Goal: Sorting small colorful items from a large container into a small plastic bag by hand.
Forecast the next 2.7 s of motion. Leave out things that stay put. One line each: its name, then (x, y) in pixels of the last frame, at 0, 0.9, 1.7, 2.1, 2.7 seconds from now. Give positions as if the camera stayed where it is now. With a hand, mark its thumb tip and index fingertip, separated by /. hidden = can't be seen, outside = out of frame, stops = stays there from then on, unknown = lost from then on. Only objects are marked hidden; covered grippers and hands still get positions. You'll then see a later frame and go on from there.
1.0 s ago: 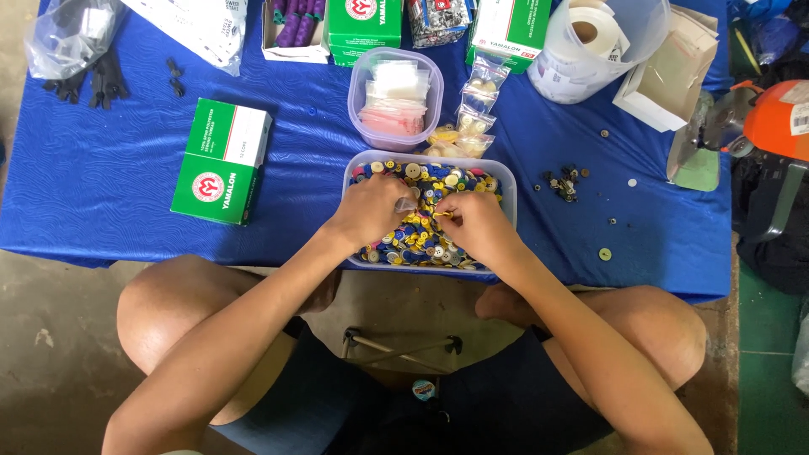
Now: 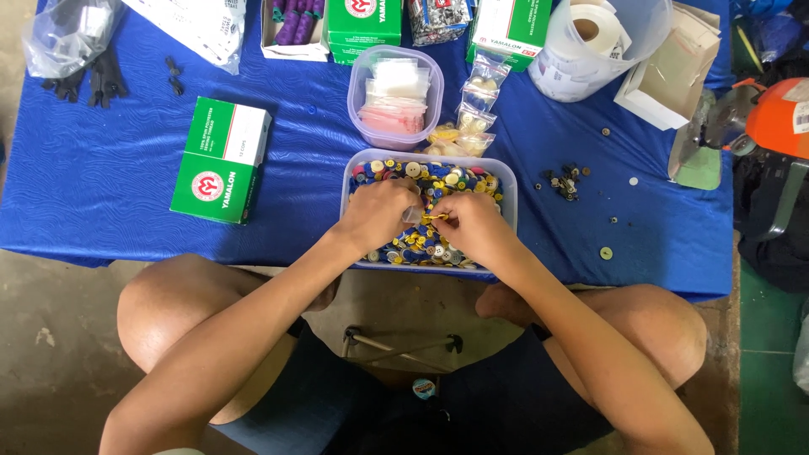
small clear plastic bag: (412, 215) (411, 201) (415, 201) (407, 180) (430, 191)
small yellow buttons: (437, 217) (434, 207) (438, 200) (444, 190) (460, 179)
left hand: (409, 222)/(414, 209) (422, 205)/(422, 203) (430, 202)/(434, 199) (436, 176)/(438, 167) (446, 202)/(444, 174)
right hand: (436, 220)/(432, 213) (432, 214)/(432, 206) (443, 204)/(432, 189) (448, 194)/(434, 178) (465, 184)/(449, 162)

